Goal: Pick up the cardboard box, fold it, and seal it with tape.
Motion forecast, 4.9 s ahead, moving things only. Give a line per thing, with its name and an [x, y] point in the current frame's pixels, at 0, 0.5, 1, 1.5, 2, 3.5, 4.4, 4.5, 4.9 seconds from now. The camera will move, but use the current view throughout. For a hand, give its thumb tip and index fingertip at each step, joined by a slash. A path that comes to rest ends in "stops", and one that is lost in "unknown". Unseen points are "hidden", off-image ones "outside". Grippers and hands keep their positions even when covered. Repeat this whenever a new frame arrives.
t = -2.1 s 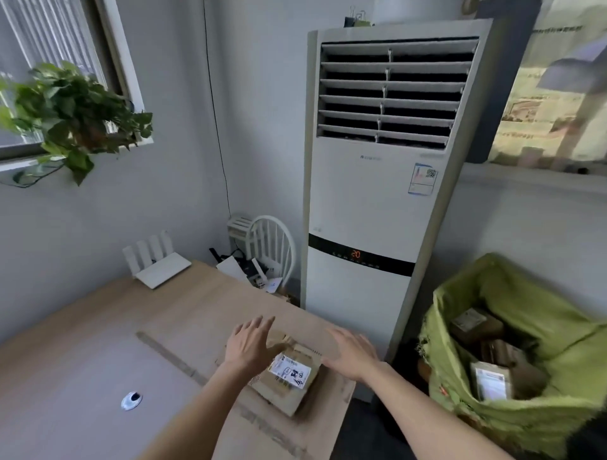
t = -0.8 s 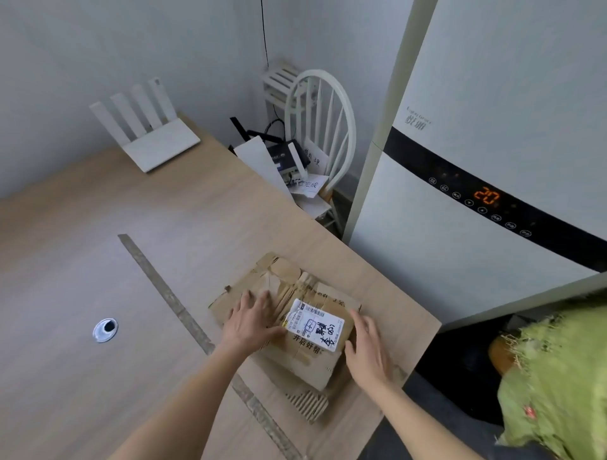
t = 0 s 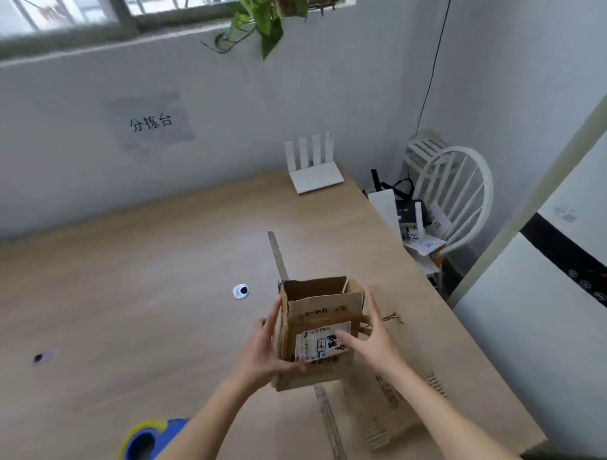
small cardboard box with white label: [320, 334] [234, 409] [212, 442] [208, 459] [207, 459] outside stops
blue tape dispenser with yellow roll: [152, 442] [152, 442] [152, 442] [152, 442] [152, 442] [181, 447] [200, 440] [188, 456] [195, 448]
left hand: [308, 366]/[280, 298] [237, 458]/[217, 391] outside/[192, 415] outside/[173, 435] [203, 452]/[183, 441] [181, 434]/[189, 418] [203, 435]/[196, 420] [199, 443]/[186, 436] [204, 433]/[187, 433]
right hand: [333, 334]/[367, 286] [246, 409]/[248, 363] [251, 434]/[242, 405] [245, 441]/[235, 394] [231, 450]/[234, 412] [213, 419]/[204, 419] [239, 417]/[236, 423] [273, 402]/[274, 406] [291, 408]/[291, 411]

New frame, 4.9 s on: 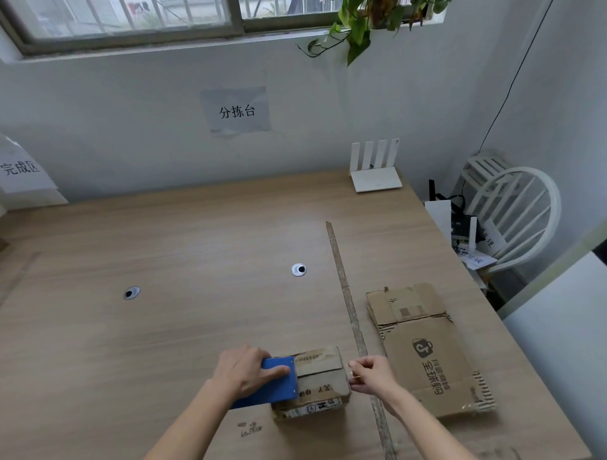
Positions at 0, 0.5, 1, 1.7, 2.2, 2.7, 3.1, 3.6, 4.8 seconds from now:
small cardboard box with white label: [315, 382] [311, 384] [299, 388] [294, 385] [281, 388] [287, 380] [295, 376] [307, 388] [307, 388]
blue tape dispenser with yellow roll: [267, 382] [267, 385] [229, 409] [226, 409] [221, 413] [228, 404] [236, 386] [253, 366] [263, 357]
left hand: [288, 364]/[268, 365] [288, 368]/[271, 365] [248, 391]/[224, 397] [243, 398]/[233, 388] [235, 414]/[229, 384] [228, 401]/[226, 381] [228, 382]/[229, 361] [262, 359]/[259, 343] [267, 374]/[271, 347]
right hand: [352, 368]/[351, 370] [319, 360]/[335, 355] [321, 364]/[333, 353] [320, 355]/[332, 341] [278, 433]/[288, 366] [282, 410]/[287, 361] [303, 413]/[292, 360] [292, 345]/[286, 337] [291, 346]/[280, 344]

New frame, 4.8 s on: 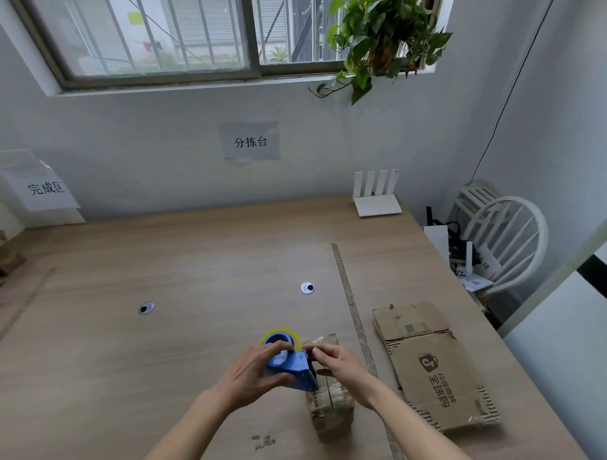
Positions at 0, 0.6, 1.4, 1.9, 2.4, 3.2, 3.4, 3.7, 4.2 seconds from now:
blue tape dispenser with yellow roll: [287, 360] [296, 359] [303, 357] [298, 349] [299, 351] [284, 378] [274, 393] [275, 399] [281, 407]
left hand: [292, 375]/[294, 352] [305, 387]/[305, 360] [304, 400]/[313, 371] [300, 373]/[308, 351] [307, 371]/[313, 346] [291, 373]/[292, 350] [286, 379]/[286, 360] [291, 389]/[287, 373] [298, 396]/[287, 385]
right hand: [312, 351]/[301, 349] [313, 358]/[308, 355] [320, 366]/[326, 358] [315, 351]/[322, 348] [325, 352]/[327, 342] [347, 381]/[348, 366] [361, 387]/[362, 374] [359, 389]/[361, 380] [366, 399]/[369, 389]

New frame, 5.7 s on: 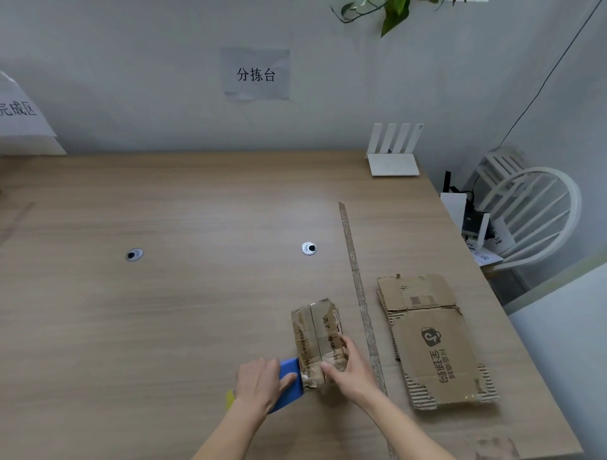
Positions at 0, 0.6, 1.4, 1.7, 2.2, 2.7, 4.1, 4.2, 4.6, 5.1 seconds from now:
small cardboard box with white label: [320, 344] [317, 349] [328, 348] [339, 342] [330, 336] [329, 339] [325, 344] stops
blue tape dispenser with yellow roll: [273, 387] [274, 395] [251, 379] [238, 380] [238, 380] [247, 377] [259, 332] [255, 324] [246, 318] [250, 328]
left hand: [295, 370]/[272, 375] [293, 376]/[273, 384] [275, 375]/[256, 344] [324, 358]/[320, 325] [327, 367]/[318, 331] [271, 388]/[255, 349] [268, 337]/[264, 313] [264, 329]/[261, 303] [262, 324]/[258, 294] [265, 334]/[265, 300]
right hand: [321, 362]/[340, 331] [329, 366]/[331, 337] [370, 344]/[331, 315] [366, 354]/[368, 324] [342, 347]/[340, 320] [331, 299]/[330, 282] [285, 314]/[276, 304] [280, 305]/[271, 296] [281, 289]/[273, 284] [284, 310]/[282, 306]

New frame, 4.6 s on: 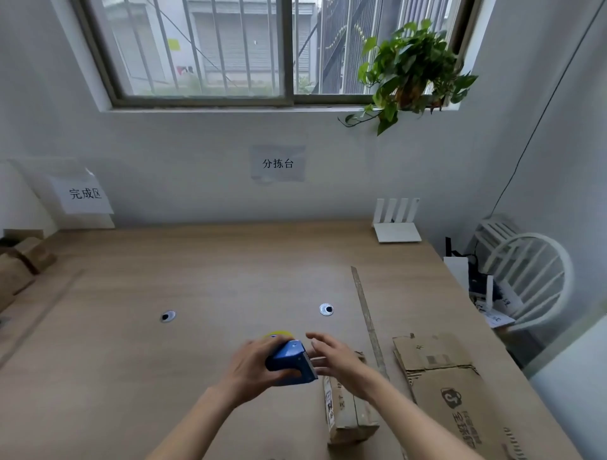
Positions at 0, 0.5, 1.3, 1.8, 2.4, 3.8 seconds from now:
small cardboard box with white label: [348, 405] [348, 405] [348, 405] [348, 405] [344, 399] [342, 394]
blue tape dispenser with yellow roll: [289, 361] [293, 371] [295, 422] [307, 429] [301, 431] [272, 440]
left hand: [300, 370]/[294, 345] [303, 379]/[300, 350] [319, 416]/[305, 402] [330, 421]/[312, 411] [323, 425]/[304, 413] [339, 408]/[330, 374]
right hand: [312, 341]/[304, 337] [316, 359]/[313, 356] [389, 415]/[385, 413] [372, 398]/[390, 378] [331, 418]/[373, 378] [352, 396]/[361, 367]

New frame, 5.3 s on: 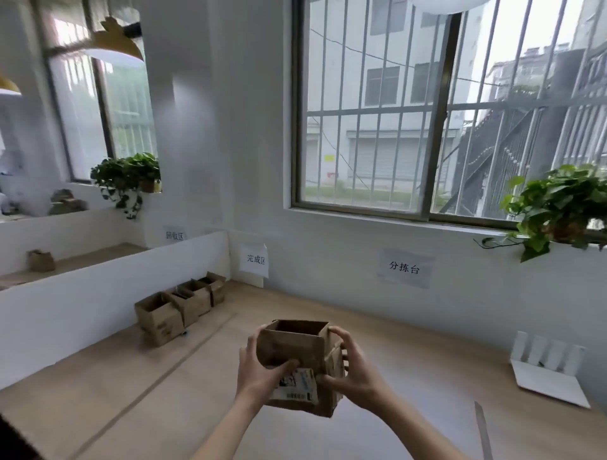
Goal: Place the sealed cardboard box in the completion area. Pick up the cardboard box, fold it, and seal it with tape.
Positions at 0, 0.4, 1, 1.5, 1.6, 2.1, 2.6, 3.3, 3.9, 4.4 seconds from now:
small cardboard box with white label: [301, 367] [189, 359] [119, 332] [114, 313] [116, 313] [120, 315] [120, 310] [96, 301] hidden hidden
left hand: [300, 364]/[271, 328] [191, 355]/[176, 328] [104, 337]/[98, 322] [103, 321]/[101, 309] [104, 321]/[105, 309] [109, 332]/[117, 326] [114, 327]/[121, 324] [189, 303]/[200, 283] [351, 439]/[377, 397] outside
right hand: [319, 382]/[327, 331] [216, 376]/[227, 321] [137, 345]/[148, 307] [127, 331]/[138, 300] [127, 333]/[139, 303] [126, 343]/[141, 317] [130, 334]/[140, 314] [195, 306]/[214, 289] outside outside

